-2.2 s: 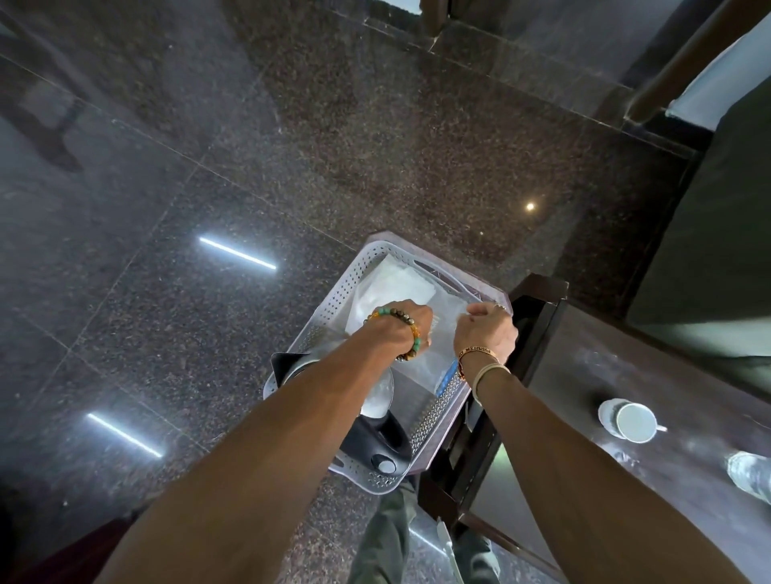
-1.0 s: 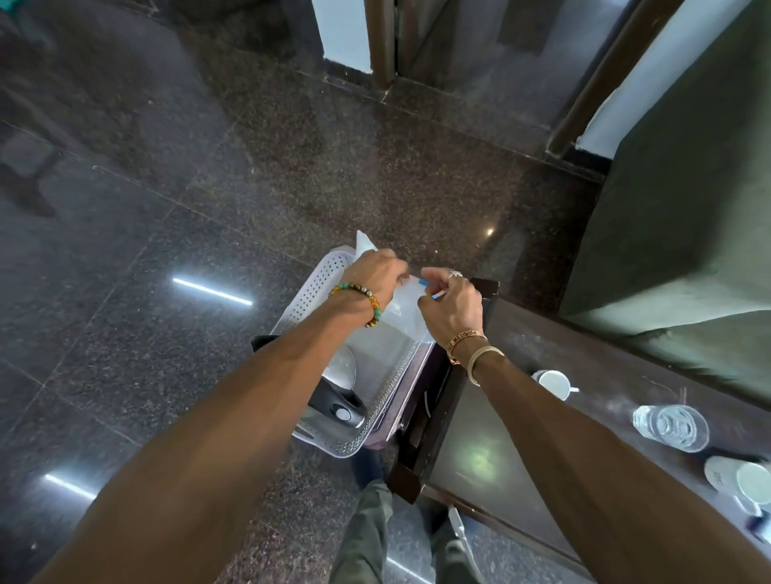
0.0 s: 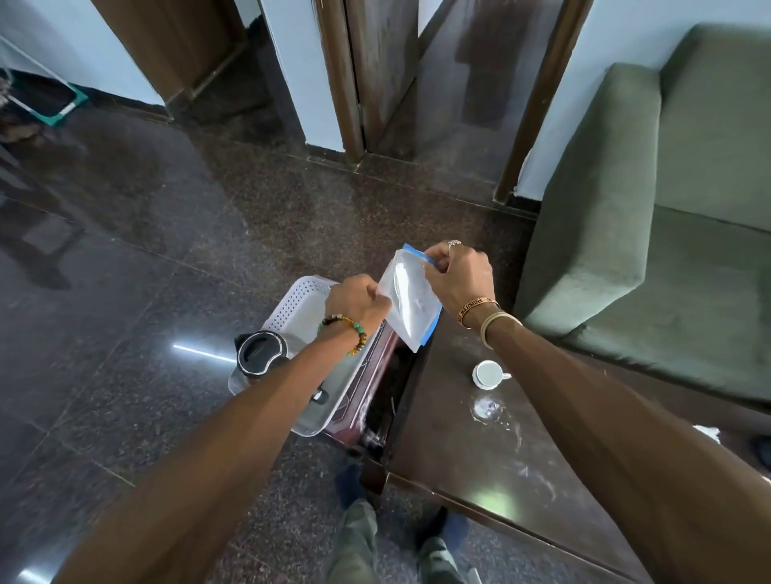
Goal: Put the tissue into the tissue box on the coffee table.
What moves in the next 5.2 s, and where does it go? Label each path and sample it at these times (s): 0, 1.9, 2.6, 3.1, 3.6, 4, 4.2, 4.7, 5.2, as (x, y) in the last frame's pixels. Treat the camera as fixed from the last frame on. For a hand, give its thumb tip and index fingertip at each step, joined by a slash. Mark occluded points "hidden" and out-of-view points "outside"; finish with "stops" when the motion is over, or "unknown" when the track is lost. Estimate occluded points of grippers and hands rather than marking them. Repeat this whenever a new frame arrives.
translucent zip bag with blue seal: (411, 297) (465, 273) (447, 314) (453, 326) (438, 317) (403, 286) (398, 284) (400, 287) (362, 305)
white folded tissue: (404, 295) (457, 260) hidden hidden (437, 311) (513, 263) (526, 246) (454, 286) (391, 308)
left hand: (383, 300)/(381, 300) (470, 290)/(464, 287) (399, 273)/(406, 288) (399, 294)/(405, 290) (391, 296)/(390, 302) (358, 278)/(360, 279) (353, 274)/(357, 276) (365, 267)/(371, 267) (326, 291)/(321, 292)

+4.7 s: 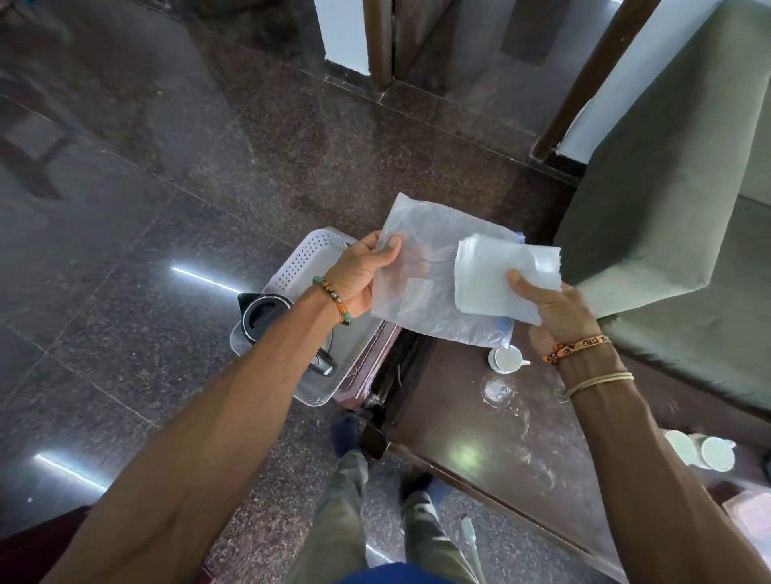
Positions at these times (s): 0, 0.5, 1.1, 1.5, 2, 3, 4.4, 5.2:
translucent zip bag with blue seal: (441, 270) (386, 277) (357, 270) (350, 275) (343, 281) stops
white folded tissue: (506, 278) (418, 284) (376, 288) (350, 304) (369, 295) (525, 292) outside outside
left hand: (403, 242)/(408, 240) (346, 254)/(339, 254) (321, 249)/(317, 246) (311, 248)/(324, 246) (336, 267)/(331, 272) (523, 293)/(481, 243) outside outside
right hand: (507, 275)/(508, 267) (422, 280)/(428, 283) (379, 283)/(387, 290) (359, 298)/(367, 300) (369, 289)/(381, 297) (530, 291)/(542, 282) outside outside

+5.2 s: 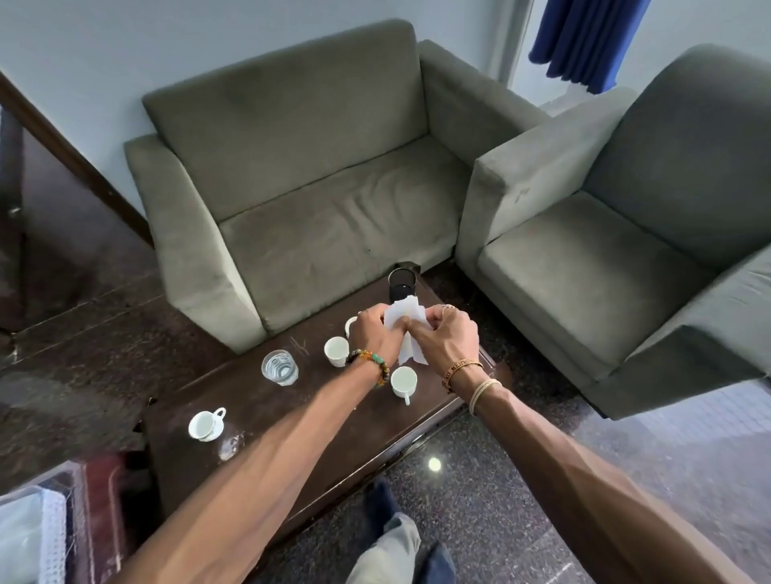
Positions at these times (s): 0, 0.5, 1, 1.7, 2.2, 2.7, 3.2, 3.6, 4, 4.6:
white folded tissue: (407, 325) (399, 281) (408, 283) (401, 266) (402, 272) (403, 275) stops
left hand: (410, 320)/(402, 324) (401, 278)/(399, 280) (406, 284)/(404, 283) (397, 268)/(398, 269) (396, 273)/(394, 277) (394, 272)/(393, 276) (394, 273)/(392, 278) (397, 275)/(393, 277) (395, 273)/(393, 274) (387, 280)/(380, 265)
right hand: (408, 319)/(421, 334) (403, 279)/(414, 288) (408, 284)/(424, 281) (406, 269)/(404, 269) (408, 273)/(411, 275) (408, 276)/(408, 279) (407, 275)/(407, 278) (406, 277)/(407, 279) (406, 274)/(407, 276) (410, 276)/(419, 260)

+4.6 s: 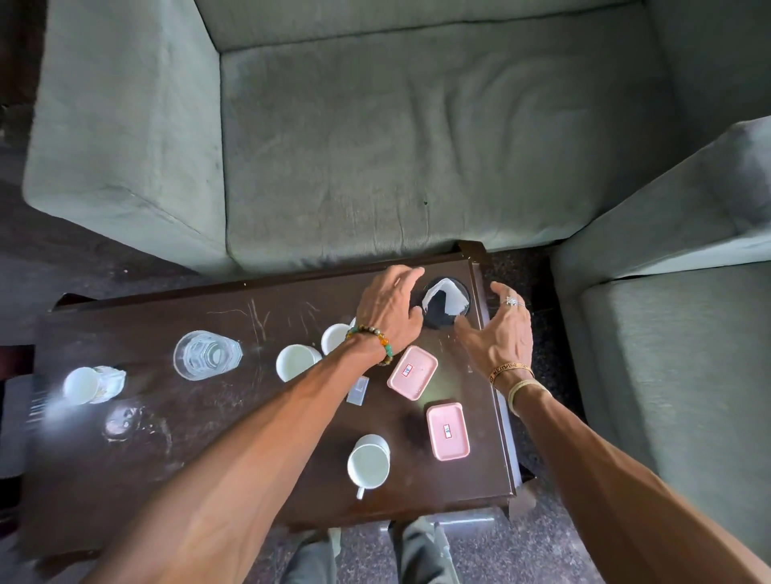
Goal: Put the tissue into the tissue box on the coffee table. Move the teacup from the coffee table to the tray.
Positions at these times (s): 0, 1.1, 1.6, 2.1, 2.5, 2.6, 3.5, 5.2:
white teacup: (369, 464) (369, 464) (369, 464) (369, 464) (369, 464) (369, 464) (369, 464) outside
left hand: (414, 307)/(417, 270) outside/(130, 498) unknown
right hand: (458, 317)/(490, 288) outside/(574, 505) unknown

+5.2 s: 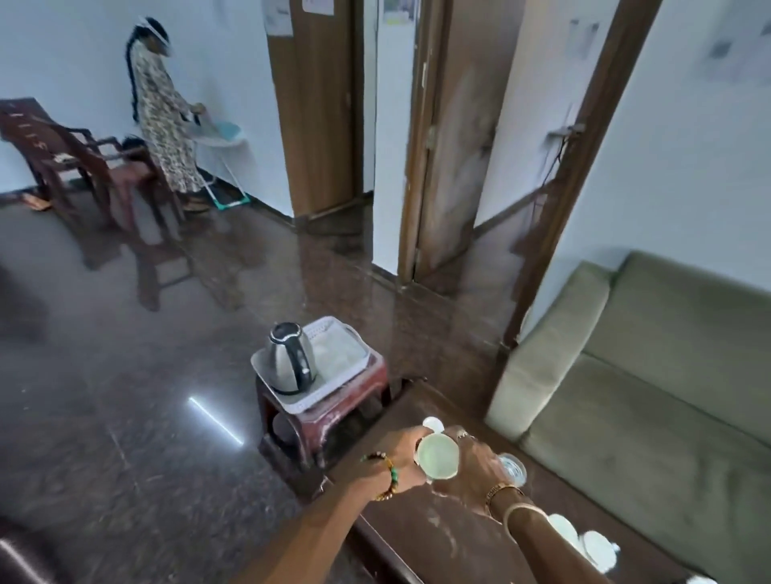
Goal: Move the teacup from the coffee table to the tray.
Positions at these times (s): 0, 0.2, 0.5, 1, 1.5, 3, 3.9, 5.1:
white teacup: (437, 458) (381, 416) (315, 380) (302, 323) (314, 293) (306, 337) hidden hidden
right hand: (432, 486)/(440, 440) (370, 445)/(385, 403) (303, 407)/(319, 367) (292, 338)/(306, 316) (310, 303)/(315, 286) (310, 344)/(309, 335) (356, 300)/(359, 291) outside

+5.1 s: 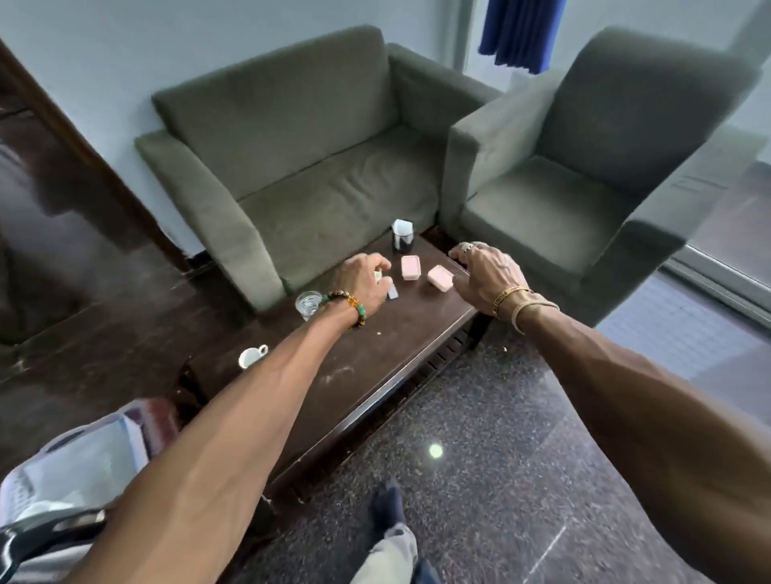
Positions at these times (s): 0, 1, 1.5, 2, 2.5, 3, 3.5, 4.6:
left hand: (387, 278)/(389, 268) (509, 235)/(509, 227) (509, 230)/(504, 220) (448, 207)/(444, 199) (412, 211)/(405, 207) (371, 243)/(364, 239) (353, 259)/(342, 256) (360, 302)/(350, 293)
right hand: (454, 278)/(451, 256) (584, 242)/(584, 215) (574, 223)/(583, 184) (507, 188)/(511, 153) (457, 196)/(448, 167) (409, 217)/(392, 197) (381, 243)/(369, 223) (363, 296)/(354, 279)

